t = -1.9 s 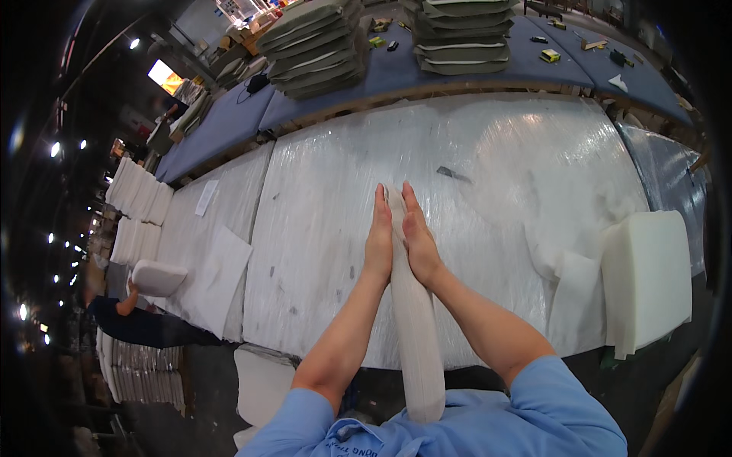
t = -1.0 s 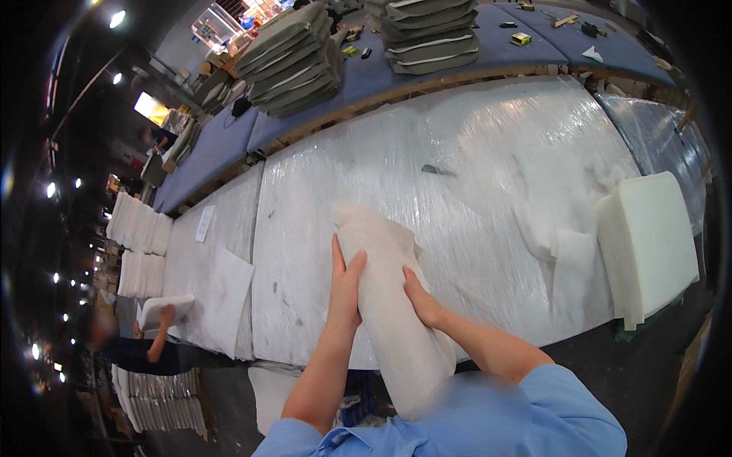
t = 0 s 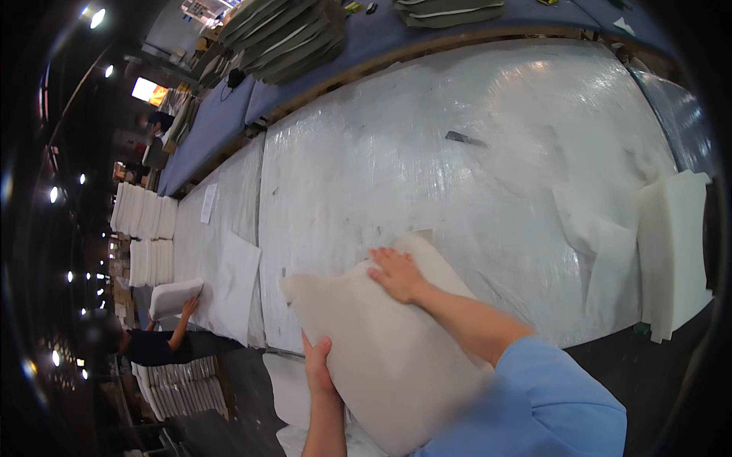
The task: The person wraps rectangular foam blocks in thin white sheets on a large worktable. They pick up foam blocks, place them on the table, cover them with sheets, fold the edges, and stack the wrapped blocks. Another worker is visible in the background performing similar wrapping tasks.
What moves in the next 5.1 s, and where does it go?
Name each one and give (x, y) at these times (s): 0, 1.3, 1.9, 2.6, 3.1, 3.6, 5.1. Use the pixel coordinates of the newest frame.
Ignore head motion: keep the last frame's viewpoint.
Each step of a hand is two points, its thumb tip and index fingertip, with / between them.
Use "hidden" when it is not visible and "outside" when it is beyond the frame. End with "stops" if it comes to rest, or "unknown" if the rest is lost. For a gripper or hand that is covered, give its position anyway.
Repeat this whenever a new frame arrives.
white fabric-covered cushion: (383, 343) (414, 362) (446, 364) (449, 349) (402, 326) (393, 368) (394, 375)
left hand: (330, 341)/(317, 312) (327, 400)/(346, 389) (353, 400)/(364, 389) (351, 408)/(361, 399) (298, 361)/(309, 356) (405, 386)/(375, 359) (348, 360)/(350, 329)
right hand: (371, 270)/(376, 248) (511, 278)/(485, 278) (548, 291)/(506, 283) (496, 274)/(479, 273) (493, 263)/(477, 248) (443, 362)/(435, 321) (403, 406)/(416, 390)

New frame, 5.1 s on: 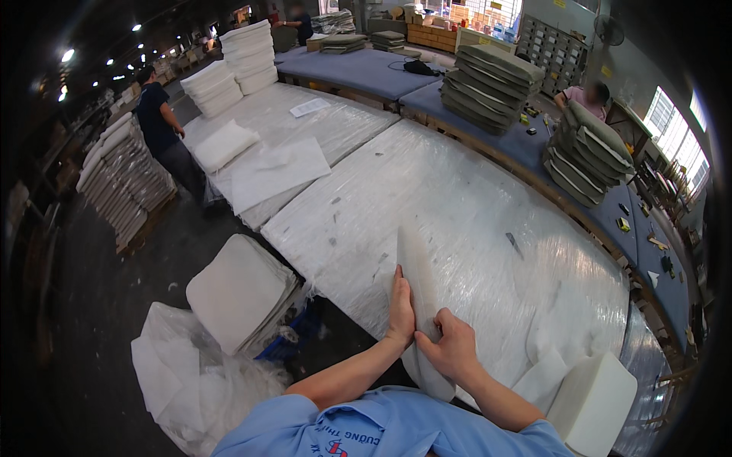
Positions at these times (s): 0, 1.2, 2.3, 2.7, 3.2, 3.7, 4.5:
left hand: (399, 278)/(400, 266) (401, 238)/(405, 229) (407, 260)/(398, 251) (405, 304)/(394, 289) (405, 335)/(394, 312) (406, 349)/(393, 322) (398, 244)/(400, 240)
right hand: (418, 335)/(439, 327) (448, 234)/(426, 228) (436, 278)/(430, 258) (431, 311)/(428, 285) (432, 341)/(429, 312) (427, 362)/(429, 329) (431, 258)/(429, 242)

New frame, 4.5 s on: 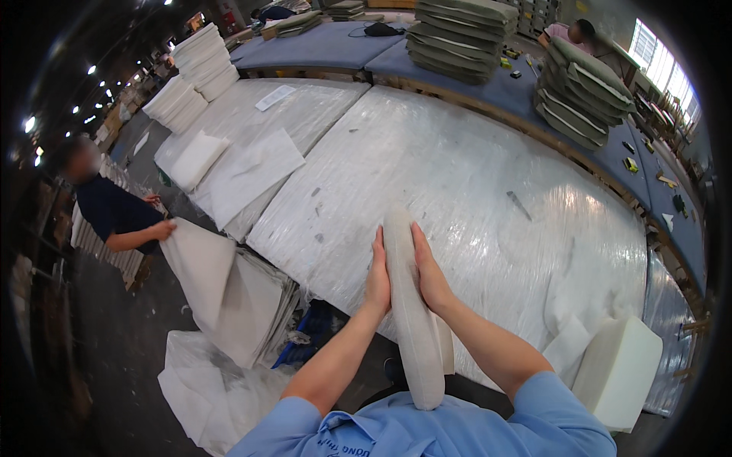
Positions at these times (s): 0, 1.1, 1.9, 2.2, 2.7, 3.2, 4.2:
white fabric-covered cushion: (413, 308) (411, 311) (402, 320) (383, 317) (371, 316) (358, 319) (433, 318)
left hand: (378, 243)/(384, 232) (398, 340)/(395, 314) (379, 349)/(366, 322) (364, 355)/(345, 326) (331, 351)/(311, 329) (315, 346)/(307, 343) (401, 353)/(410, 359)
right hand: (420, 252)/(417, 230) (439, 333)/(429, 306) (399, 348)/(410, 317) (414, 326)/(423, 310) (376, 305)/(390, 282) (392, 287)/(405, 269) (447, 378)/(441, 357)

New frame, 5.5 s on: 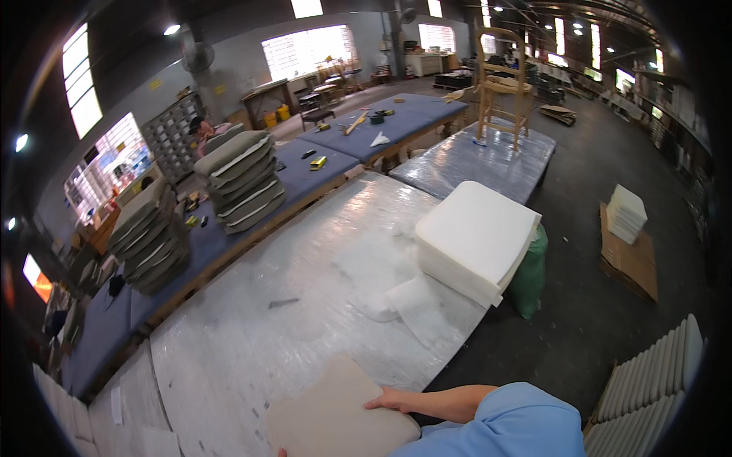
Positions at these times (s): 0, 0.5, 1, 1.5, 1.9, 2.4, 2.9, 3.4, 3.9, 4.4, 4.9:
white fabric-covered cushion: (337, 417) outside outside (621, 423) (656, 380) hidden hidden hidden hidden hidden hidden
left hand: (280, 441)/(278, 441) outside outside (634, 393)/(622, 399) (653, 343)/(643, 351) (668, 327)/(660, 336) unknown
right hand: (361, 405)/(367, 394) (346, 433)/(333, 418) outside outside (596, 435)/(586, 451) (642, 428)/(638, 438) unknown

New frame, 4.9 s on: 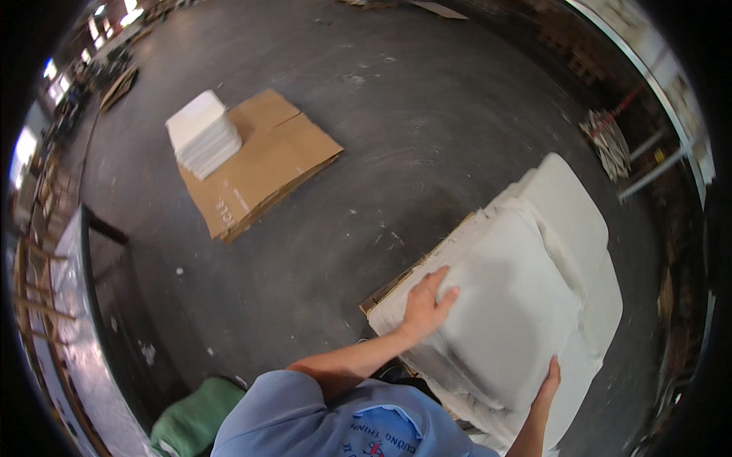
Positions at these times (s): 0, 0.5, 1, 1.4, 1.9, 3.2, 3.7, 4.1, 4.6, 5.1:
white fabric-covered cushion: (503, 306) (499, 302) (516, 314) (533, 390) hidden hidden hidden hidden hidden hidden
left hand: (455, 289)/(443, 265) (456, 302)/(443, 275) (431, 296)/(434, 270) (460, 438)/(469, 435) outside outside outside outside outside outside
right hand: (556, 354)/(548, 351) (559, 356)/(545, 352) (522, 387)/(535, 384) outside outside outside unknown

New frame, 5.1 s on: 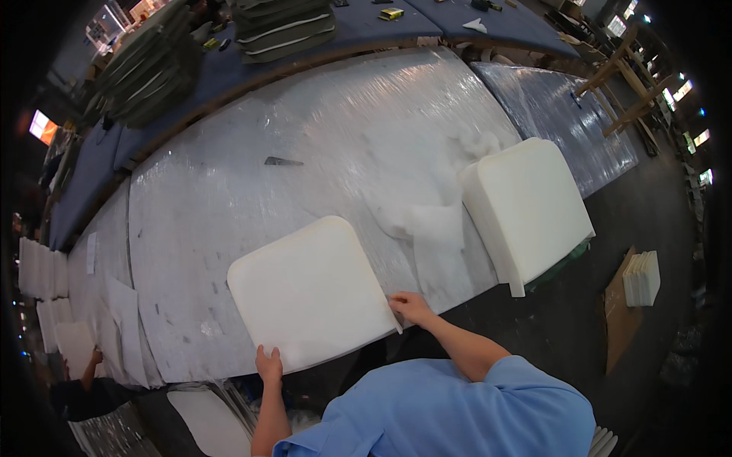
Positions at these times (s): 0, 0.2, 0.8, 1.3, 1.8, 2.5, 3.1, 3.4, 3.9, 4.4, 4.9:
strip of white fiber batting: (438, 243) (438, 243) (436, 257) (425, 255) (426, 273) (433, 267) (430, 277) (434, 262) (430, 279) (430, 282) (433, 276)
left hand: (276, 345)/(261, 342) (293, 342)/(280, 336) (412, 260)/(401, 260) (414, 262)/(414, 260) (417, 266)/(415, 267) (413, 263)/(412, 269) (404, 263)/(405, 274) (414, 268)/(418, 272) (403, 270)/(406, 272) (420, 268)/(410, 276) (418, 273)/(414, 275)
right hand: (390, 302)/(391, 294) (437, 279)/(444, 274) (445, 265)/(440, 266) (452, 261)/(455, 264) (409, 256)/(404, 256) (411, 260)/(410, 257) (400, 261)/(403, 258) (411, 245)/(413, 244) (425, 260)/(406, 264) (414, 265)/(411, 262) (410, 252)/(403, 249)

